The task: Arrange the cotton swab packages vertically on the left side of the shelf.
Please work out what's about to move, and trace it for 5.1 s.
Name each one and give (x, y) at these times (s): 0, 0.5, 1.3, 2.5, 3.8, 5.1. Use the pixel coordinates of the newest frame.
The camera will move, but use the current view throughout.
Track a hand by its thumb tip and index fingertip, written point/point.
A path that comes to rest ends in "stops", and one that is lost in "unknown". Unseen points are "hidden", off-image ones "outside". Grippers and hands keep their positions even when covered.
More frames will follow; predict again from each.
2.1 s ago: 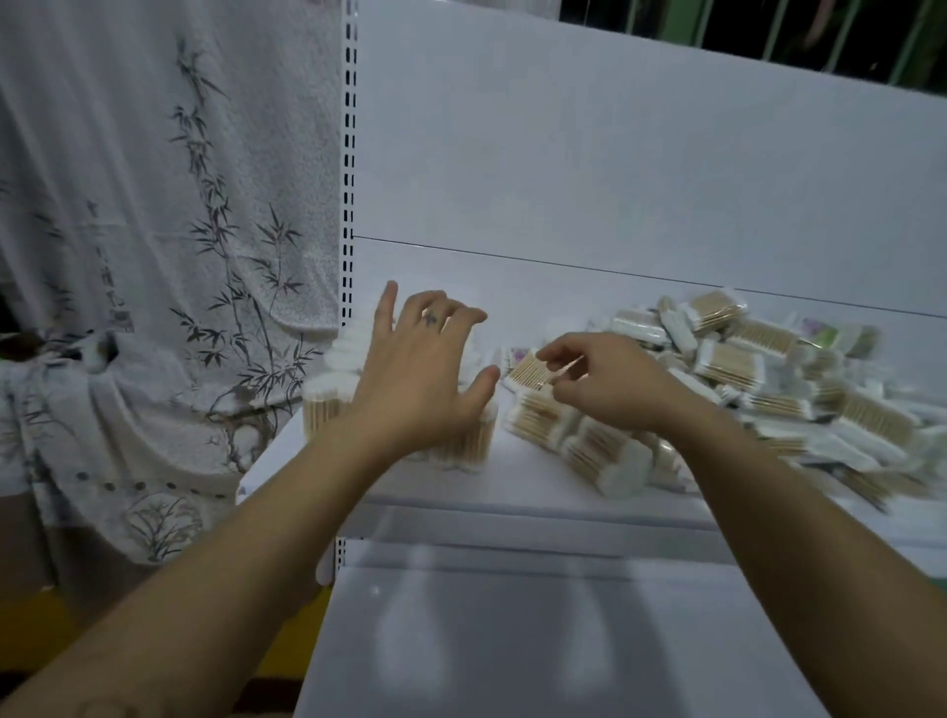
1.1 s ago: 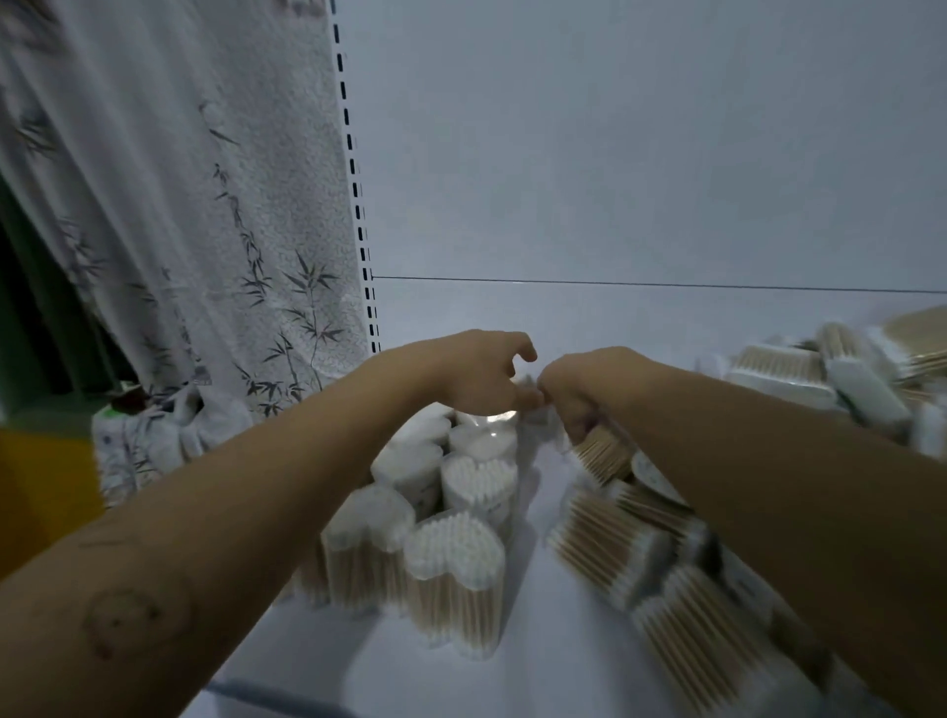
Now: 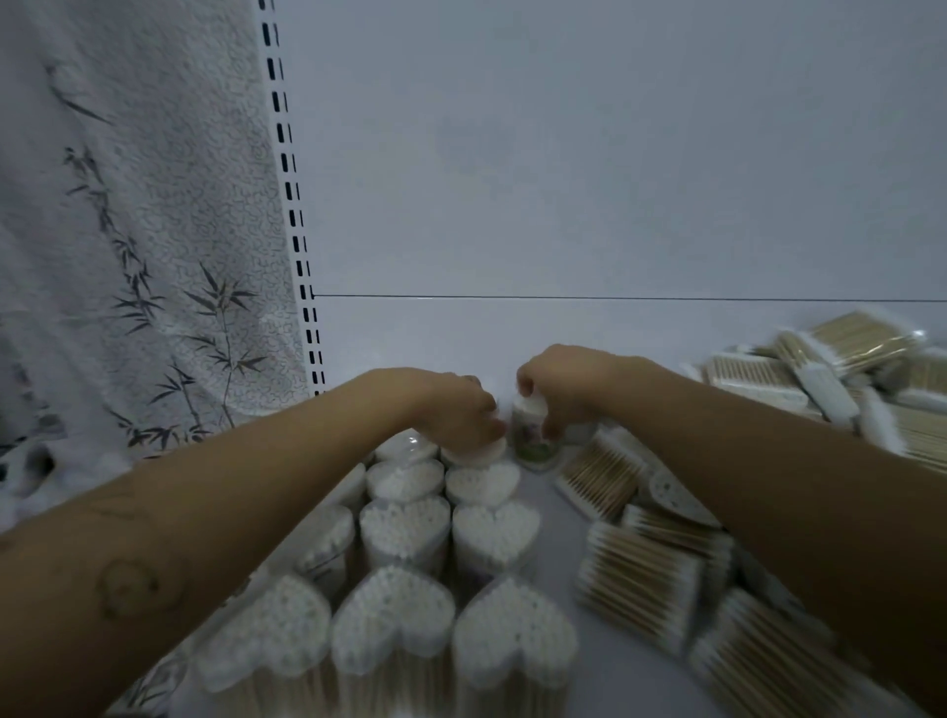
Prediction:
heart-shaped cotton swab pack: (681, 496) (681, 496) (648, 484) (557, 378) (548, 450) (597, 476)
heart-shaped cotton swab pack: (639, 582) (639, 582) (639, 582) (639, 582) (639, 582) (626, 405)
left hand: (503, 420)/(473, 426) (534, 420)/(526, 391) (636, 495)/(606, 446) (553, 401)/(555, 326) (564, 461)/(575, 412) (580, 401)/(598, 387)
right hand: (541, 441)/(531, 393) (566, 418)/(549, 378) (695, 524)/(669, 468) (594, 460)/(583, 434) (624, 476)/(593, 433) (657, 395)/(627, 291)

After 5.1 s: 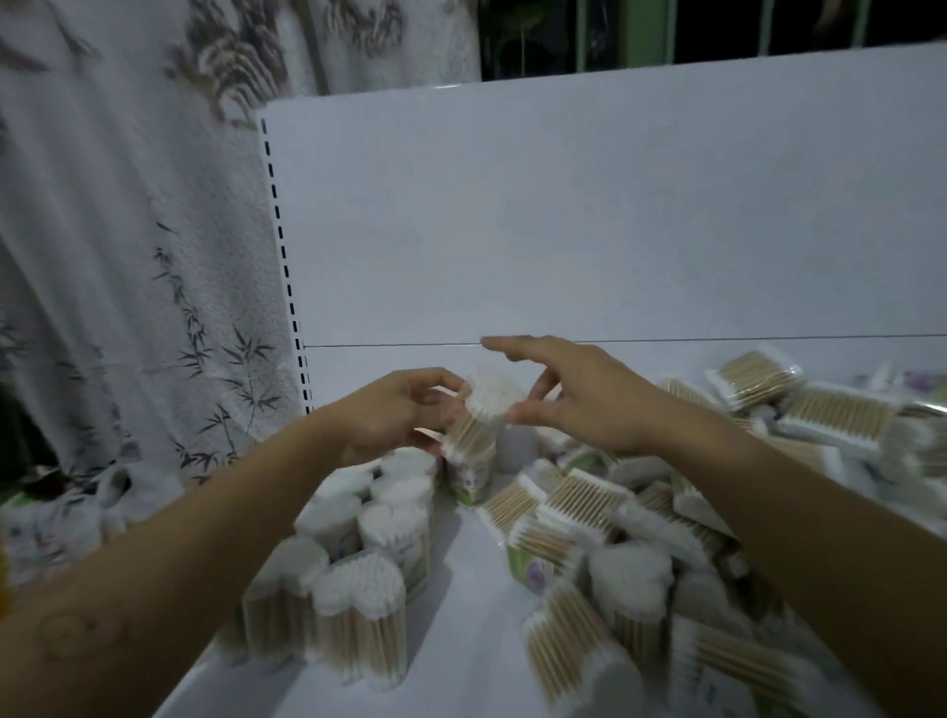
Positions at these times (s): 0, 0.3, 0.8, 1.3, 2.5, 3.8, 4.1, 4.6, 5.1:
heart-shaped cotton swab pack: (479, 417) (475, 447) (457, 558) (464, 500) (474, 467) (454, 510) hidden hidden hidden
heart-shaped cotton swab pack: (632, 595) (632, 595) (632, 595) (632, 595) (632, 595) (632, 595) (632, 595) (629, 589) (568, 447)
left hand: (462, 418)/(472, 406) (456, 394)/(468, 395) (492, 478)/(487, 464) (445, 443)/(451, 427) (477, 478)/(489, 423) (506, 483)/(507, 442) (562, 569)/(558, 504) (618, 622)/(584, 549) (530, 456)/(511, 418)
right hand: (498, 409)/(473, 331) (477, 405)/(457, 385) (479, 501)/(477, 470) (474, 534)/(454, 455) (495, 505)/(513, 502) (525, 534)/(495, 478) (566, 577)/(535, 515) (619, 611)/(571, 540) (565, 444)/(558, 410)

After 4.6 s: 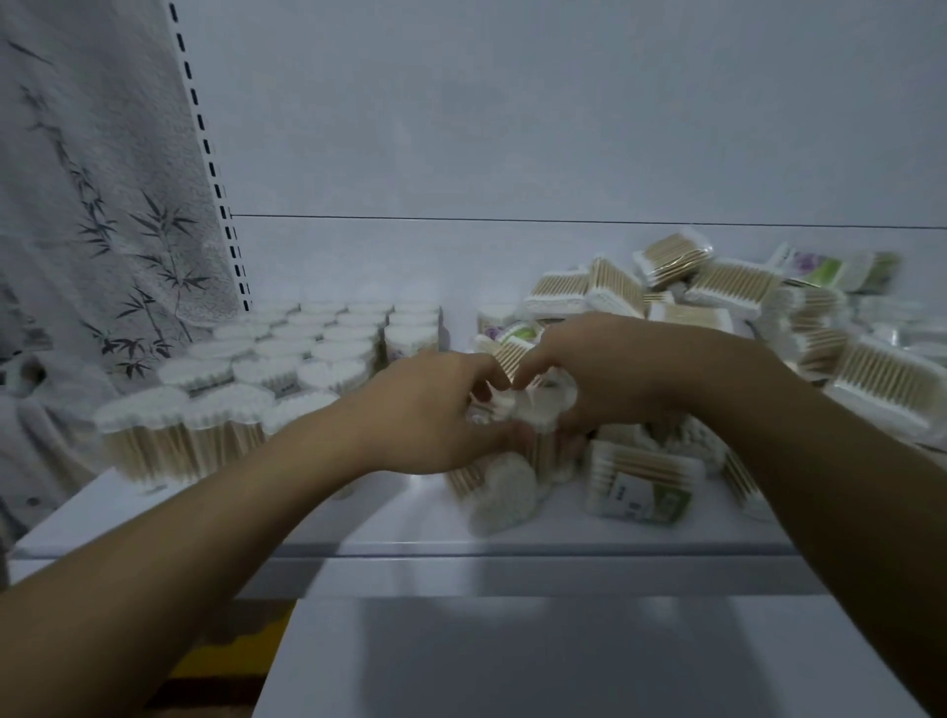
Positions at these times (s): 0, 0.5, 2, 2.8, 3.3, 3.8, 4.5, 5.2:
heart-shaped cotton swab pack: (549, 422) (504, 301) (416, 370) (407, 383) (407, 374) (399, 369) stops
heart-shaped cotton swab pack: (486, 408) (486, 408) (486, 408) (486, 408) (486, 408) (486, 408) (487, 393) (488, 377)
flat cotton swab packet: (673, 256) (673, 256) (673, 256) (611, 241) (671, 257) stops
left hand: (537, 431)/(513, 388) (468, 299)/(452, 270) (413, 383)/(422, 334) (416, 367)/(418, 334) (404, 366)/(408, 308) (373, 338)/(388, 311) (525, 458)/(496, 398) (495, 473)/(470, 423)
right hand: (539, 433)/(503, 385) (501, 292)/(496, 266) (449, 388)/(459, 364) (559, 217)/(610, 179) (422, 355)/(414, 317) (401, 362)/(394, 315) (502, 398)/(482, 371) (479, 359)/(492, 348)

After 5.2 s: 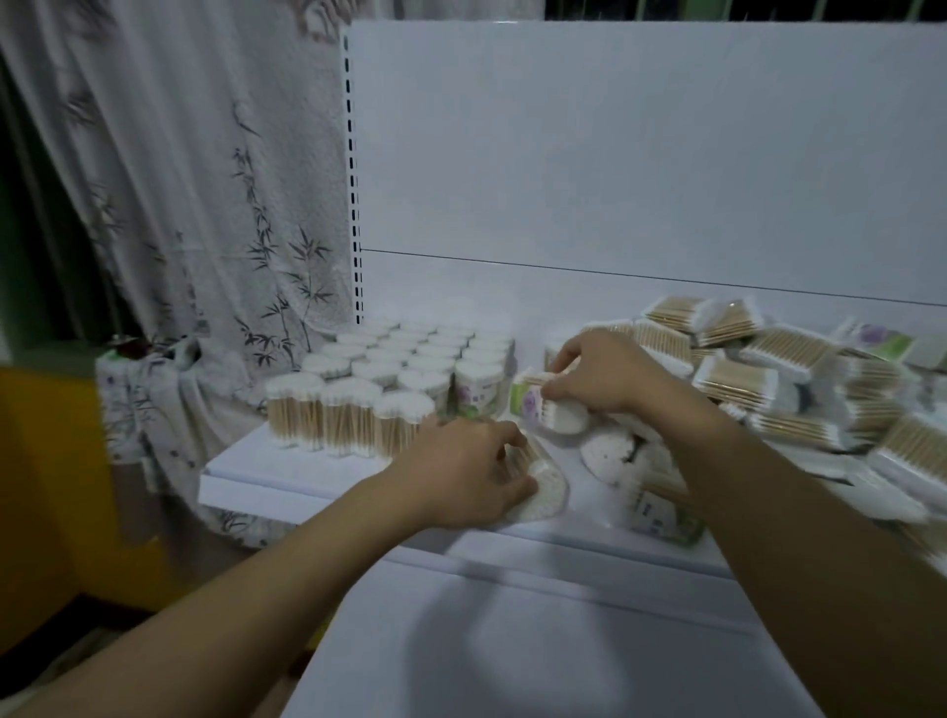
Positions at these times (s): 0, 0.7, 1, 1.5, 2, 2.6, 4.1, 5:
heart-shaped cotton swab pack: (547, 403) (501, 392) (476, 406) (471, 417) (477, 391) stops
heart-shaped cotton swab pack: (533, 480) (533, 480) (533, 480) (533, 480) (533, 480) (522, 469) (468, 437) (470, 438)
left hand: (542, 474)/(527, 435) (459, 369)/(460, 350) (443, 376)/(439, 354) (447, 374)/(441, 377) (518, 459)/(514, 411) (547, 501)/(520, 427) (419, 448)/(396, 386) (426, 454)/(410, 400)
right hand: (541, 386)/(553, 379) (465, 366)/(506, 356) (472, 355)/(489, 350) (465, 391)/(455, 372) (505, 443)/(503, 413) (539, 475)/(536, 435) (458, 462)/(473, 445) (454, 463)/(469, 442)

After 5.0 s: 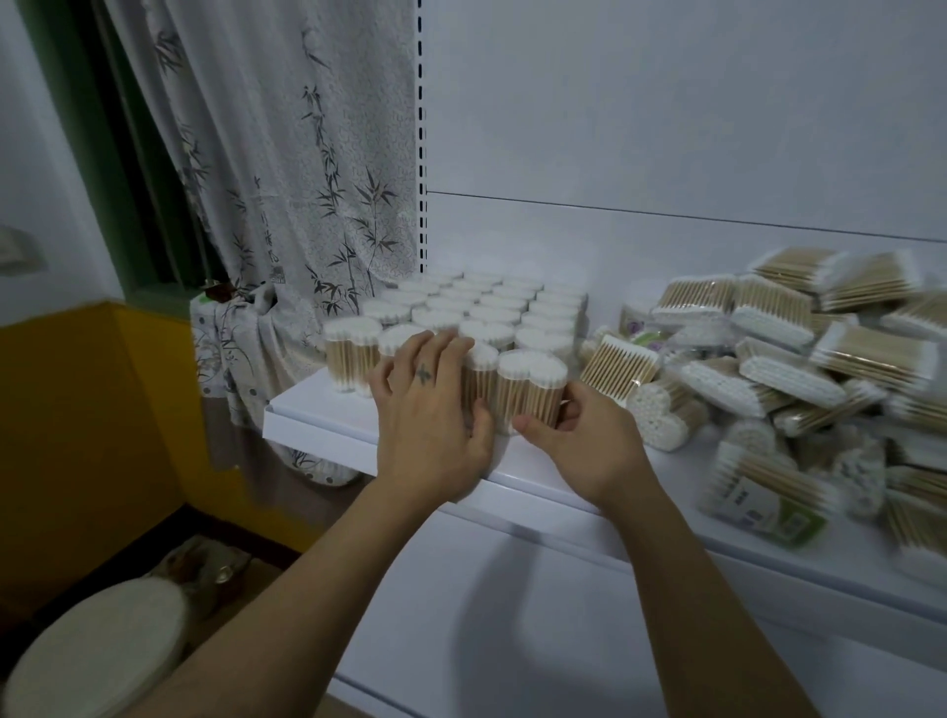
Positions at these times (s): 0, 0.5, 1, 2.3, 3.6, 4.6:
heart-shaped cotton swab pack: (530, 392) (521, 385) (460, 377) hidden (520, 396) (520, 396)
flat cotton swab packet: (692, 299) (692, 299) (692, 299) (692, 299) hidden (693, 337)
left hand: (481, 405)/(467, 346) (411, 355)/(397, 300) (389, 360)/(391, 335) (514, 424)/(517, 381) (604, 309)/(586, 280) (638, 288)/(637, 258)
right hand: (510, 417)/(529, 396) (514, 379)/(547, 335) (457, 392)/(471, 352) (547, 423)/(592, 350) (596, 376)/(598, 323) (650, 301)/(653, 280)

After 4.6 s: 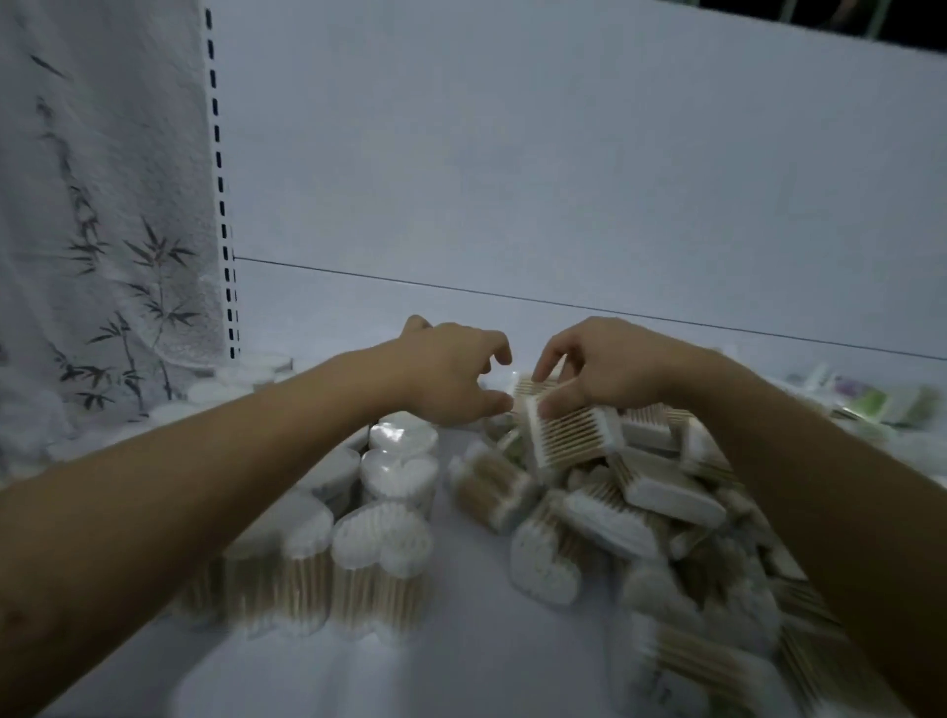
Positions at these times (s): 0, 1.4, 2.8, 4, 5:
heart-shaped cotton swab pack: (493, 484) (493, 484) hidden (520, 409) (513, 322)
left hand: (517, 394)/(510, 353) (485, 386)/(471, 358) (748, 414)/(714, 365) (504, 422)/(492, 356) (506, 277)/(476, 278)
right hand: (532, 410)/(531, 382) (481, 441)/(489, 410) (748, 393)/(730, 347) (503, 373)/(518, 390) (512, 322)/(525, 298)

